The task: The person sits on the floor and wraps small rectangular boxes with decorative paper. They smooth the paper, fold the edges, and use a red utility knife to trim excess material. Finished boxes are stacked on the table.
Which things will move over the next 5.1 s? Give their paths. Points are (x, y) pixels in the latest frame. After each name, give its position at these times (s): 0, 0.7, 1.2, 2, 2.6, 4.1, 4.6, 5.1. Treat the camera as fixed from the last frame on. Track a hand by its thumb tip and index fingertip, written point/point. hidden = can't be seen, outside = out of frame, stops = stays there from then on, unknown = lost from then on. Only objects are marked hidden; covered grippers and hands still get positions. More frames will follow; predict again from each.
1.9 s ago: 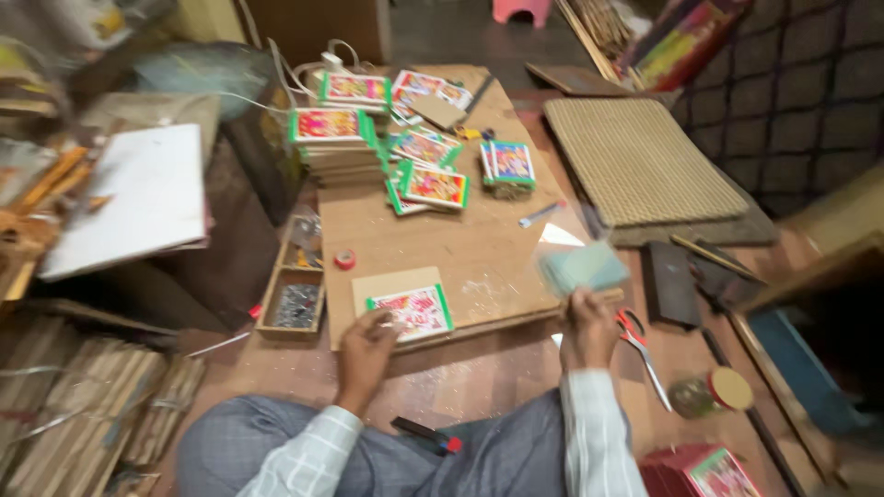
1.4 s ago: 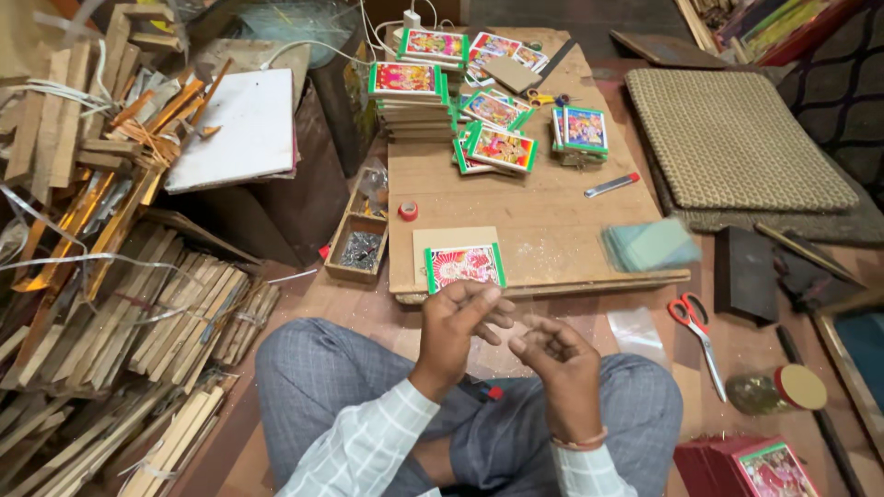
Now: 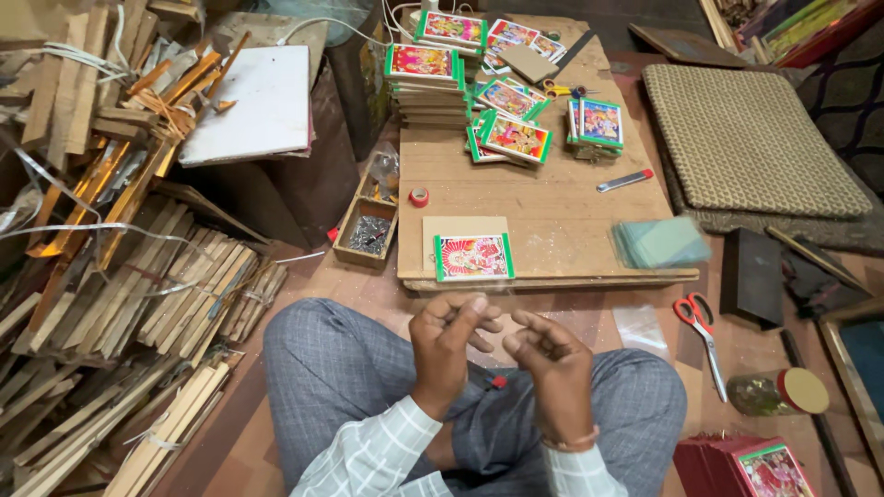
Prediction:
clear plastic sleeve: (495, 329) (497, 332) (486, 334) (482, 329) (498, 324) (497, 349) (490, 356) (494, 358)
left hand: (474, 300)/(482, 299) (475, 302)/(482, 303) (467, 297)/(473, 300) (463, 289)/(469, 290) (485, 302)/(490, 306) (498, 330)/(504, 331) (482, 314)/(487, 321) (488, 321)/(494, 325)
right hand: (512, 340)/(517, 319) (549, 326)/(521, 335) (522, 374)/(512, 342) (499, 363)/(494, 362) (523, 316)/(525, 300) (551, 293)/(524, 306) (520, 334)/(513, 333) (518, 346)/(518, 336)

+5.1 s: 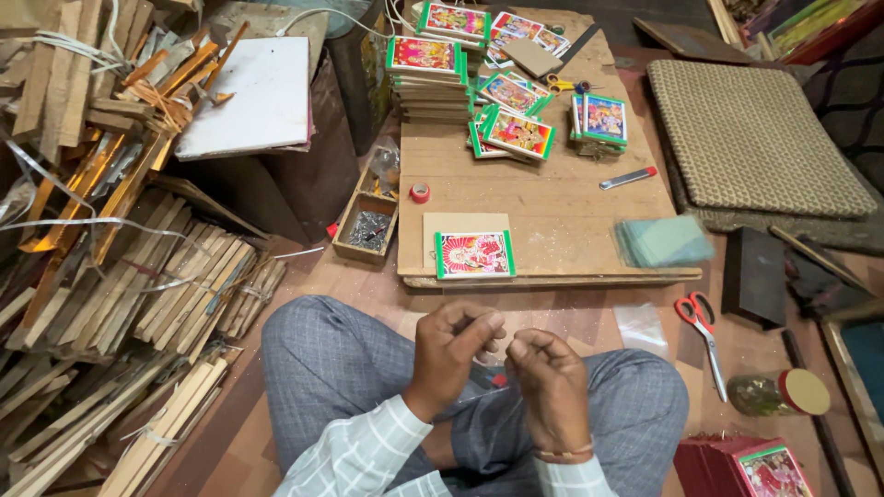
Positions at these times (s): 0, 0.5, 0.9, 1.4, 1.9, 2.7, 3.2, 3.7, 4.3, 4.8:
clear plastic sleeve: (495, 356) (503, 370) (492, 359) (475, 320) (484, 285) (509, 318) (510, 312) (501, 331) (477, 290) (476, 298)
left hand: (489, 319)/(496, 323) (495, 328)/(500, 334) (483, 314)/(487, 322) (454, 271)/(464, 268) (459, 267)/(481, 250) (489, 287)/(511, 275) (497, 294)/(505, 282) (483, 298)/(517, 282) (420, 239)/(486, 230) (453, 275)/(489, 254)
right hand: (519, 344)/(519, 335) (565, 324)/(537, 343) (523, 337)/(516, 339) (531, 348)/(516, 340) (454, 356)/(476, 303) (515, 281)/(537, 228) (508, 271)/(531, 223) (506, 258)/(537, 206) (504, 342)/(493, 329) (416, 397)/(476, 308)

